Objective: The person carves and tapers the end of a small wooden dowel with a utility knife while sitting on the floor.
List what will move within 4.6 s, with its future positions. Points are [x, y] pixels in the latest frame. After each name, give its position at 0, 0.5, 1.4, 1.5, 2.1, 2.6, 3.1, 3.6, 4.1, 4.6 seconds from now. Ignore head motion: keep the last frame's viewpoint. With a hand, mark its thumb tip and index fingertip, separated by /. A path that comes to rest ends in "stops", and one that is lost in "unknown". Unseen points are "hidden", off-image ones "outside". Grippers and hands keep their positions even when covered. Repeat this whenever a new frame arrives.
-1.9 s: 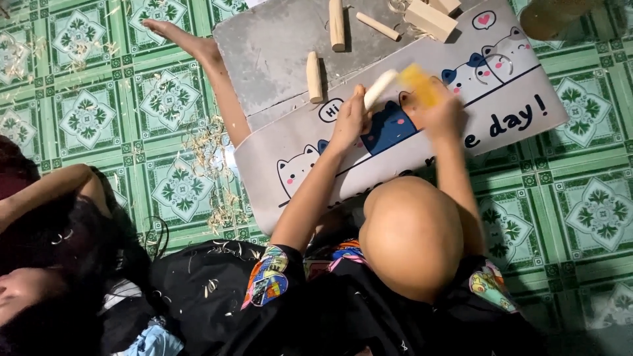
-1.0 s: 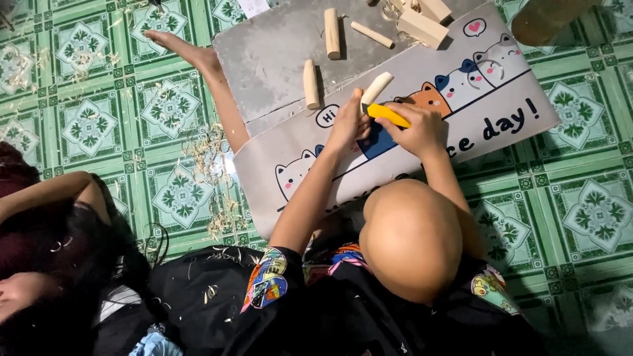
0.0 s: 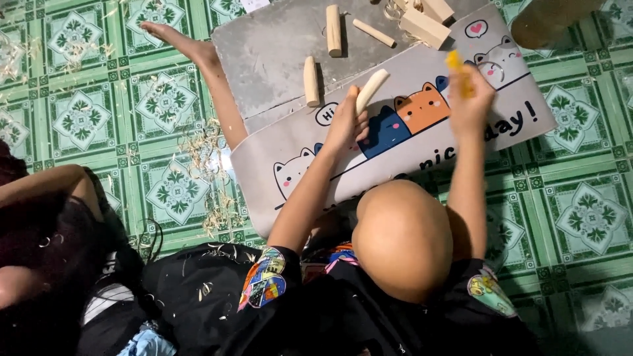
pale carved wooden dowel: [369, 91] [373, 88] [369, 90] [370, 90] [375, 90] [379, 103] [382, 98] [365, 89] [368, 92] [374, 96]
yellow utility knife: [460, 74] [386, 115] [459, 74] [412, 96] [391, 112] [468, 72] [423, 86] [400, 103] [391, 112] [395, 112]
left hand: [351, 87]/[370, 95] [356, 87]/[371, 96] [354, 86]/[373, 94] [354, 85]/[365, 100] [359, 91]/[369, 104] [363, 96]/[373, 117] [376, 103]/[379, 89] [365, 98]/[364, 91] [355, 98]/[368, 92] [359, 96]/[372, 99]
right hand: [449, 69]/[449, 74] [378, 115]/[387, 105] [453, 75]/[449, 76] [400, 101]/[409, 93] [382, 112]/[391, 102] [459, 66]/[460, 64] [400, 91]/[403, 86] [386, 103]/[387, 102] [383, 112]/[391, 103] [386, 112]/[396, 101]

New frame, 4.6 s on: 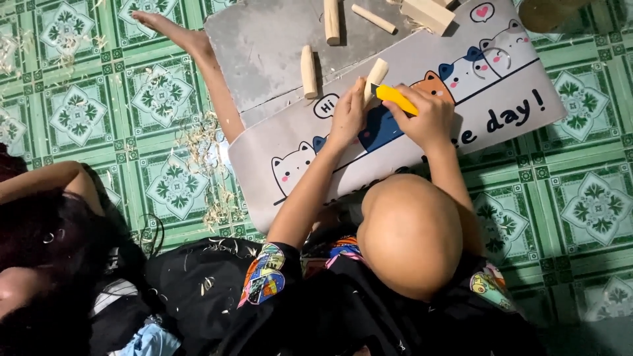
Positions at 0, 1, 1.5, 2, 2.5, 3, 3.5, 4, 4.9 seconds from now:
pale carved wooden dowel: [374, 81] [371, 91] [380, 99] [368, 87] [384, 98] [373, 84] [374, 84] [364, 88] [371, 81]
yellow utility knife: [396, 99] [404, 92] [460, 52] [391, 103] [496, 55] [394, 102] [399, 96] [419, 87] [394, 96]
left hand: [359, 81]/[372, 85] [360, 82]/[379, 79] [370, 87]/[379, 111] [356, 76]/[371, 88] [372, 92]/[385, 98] [361, 78]/[375, 77] [363, 78]/[378, 76] [353, 82]/[368, 84] [358, 75]/[376, 77]
right hand: [386, 99]/[397, 86] [392, 92]/[405, 78] [452, 53]/[460, 48] [382, 105]/[391, 93] [490, 52]/[486, 51] [385, 103]/[395, 90] [389, 99]/[399, 85] [408, 90]/[419, 80] [383, 96]/[391, 84]

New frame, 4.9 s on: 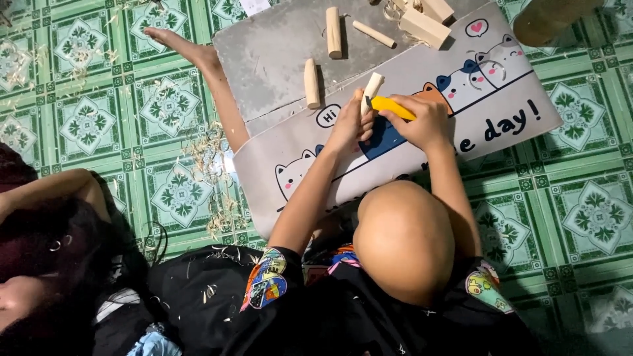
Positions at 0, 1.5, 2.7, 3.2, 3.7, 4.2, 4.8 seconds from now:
pale carved wooden dowel: [370, 94] [367, 95] [374, 111] [362, 99] stops
yellow utility knife: [392, 108] [391, 109] [464, 66] [383, 117] [384, 117] [391, 107] [393, 99]
left hand: [358, 88]/[374, 91] [355, 89]/[365, 110] [366, 101]/[372, 122] [351, 88]/[364, 93] [349, 86]/[368, 87] [354, 86]/[370, 95] [352, 88]/[368, 97]
right hand: [382, 108]/[389, 97] [382, 110]/[390, 99] [456, 60]/[461, 61] [374, 117]/[382, 107] [375, 117]/[383, 106] [383, 108]/[393, 97] [381, 99]/[392, 90]

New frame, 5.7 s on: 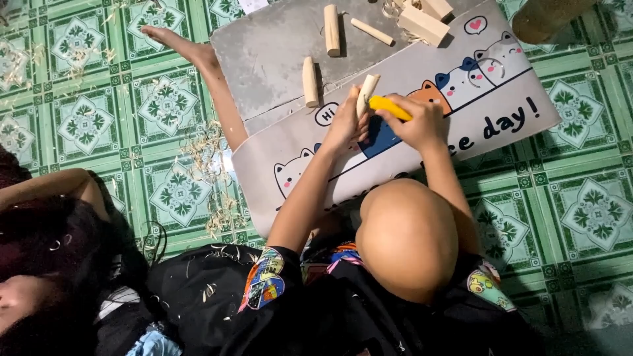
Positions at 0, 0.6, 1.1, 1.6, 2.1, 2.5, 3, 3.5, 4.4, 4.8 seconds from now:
yellow utility knife: [389, 108] [396, 97] [389, 109] [386, 117] [390, 113] [393, 108] [398, 102] [402, 97] [387, 117] [390, 114]
left hand: [351, 84]/[371, 91] [351, 86]/[368, 89] [346, 90]/[362, 111] [354, 87]/[369, 92] [357, 88]/[374, 94] [356, 89]/[372, 98] [357, 93]/[372, 101] [358, 92]/[373, 99] [356, 91]/[368, 109] [355, 93]/[366, 114]
right hand: [380, 109]/[389, 98] [383, 98]/[395, 87] [381, 114]/[393, 105] [375, 117]/[383, 106] [379, 113]/[387, 100] [383, 111]/[391, 99] [388, 104]/[396, 91] [390, 97]/[399, 85] [379, 118]/[388, 109] [379, 116]/[388, 103]

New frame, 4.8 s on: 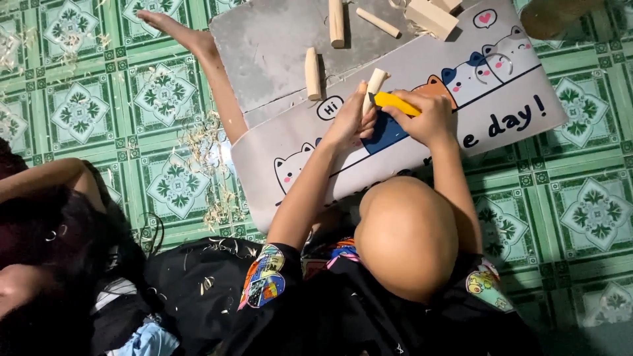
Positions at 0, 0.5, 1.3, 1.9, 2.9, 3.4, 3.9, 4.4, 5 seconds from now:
pale carved wooden dowel: [372, 91] [384, 112] [371, 93] [375, 98] stops
yellow utility knife: [397, 104] [473, 57] [394, 109] [481, 54] [407, 95] [393, 114] [401, 104] [399, 111] [395, 114]
left hand: [361, 81]/[371, 103] [377, 103]/[385, 121] [359, 87]/[374, 92] [362, 87]/[379, 102] [362, 88]/[378, 90] [361, 87]/[377, 84] [362, 90]/[379, 91] [366, 94]/[375, 93] [361, 91]/[376, 94]
right hand: [384, 106]/[395, 92] [479, 53]/[475, 42] [383, 109]/[393, 96] [475, 52]/[474, 51] [395, 97]/[407, 83] [384, 115]/[394, 103] [389, 105]/[400, 93] [388, 112]/[399, 104] [384, 116]/[395, 103]

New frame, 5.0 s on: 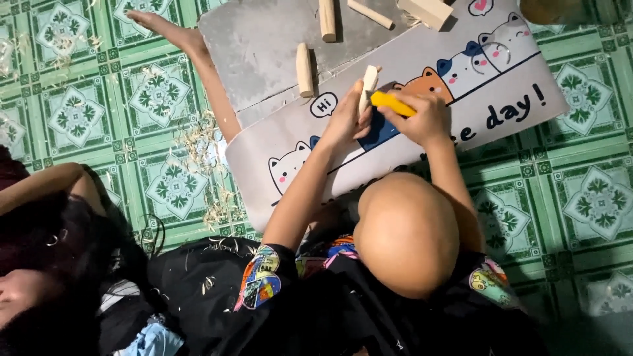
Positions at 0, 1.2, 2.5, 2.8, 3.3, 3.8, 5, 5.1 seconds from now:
yellow utility knife: [392, 104] [386, 102] [384, 107] [390, 99] [408, 88] [383, 108] [416, 83] [390, 104]
left hand: [356, 82]/[371, 83] [351, 77]/[362, 101] [348, 76]/[367, 74] [351, 78]/[371, 79] [348, 77]/[357, 113] [348, 77]/[367, 84] [348, 80]/[355, 117] [349, 80]/[360, 107]
right hand: [380, 106]/[391, 92] [375, 105]/[384, 94] [372, 109]/[382, 97] [377, 102]/[389, 88] [395, 90]/[402, 79] [371, 110]/[378, 98] [402, 86]/[406, 82] [376, 108]/[391, 97]

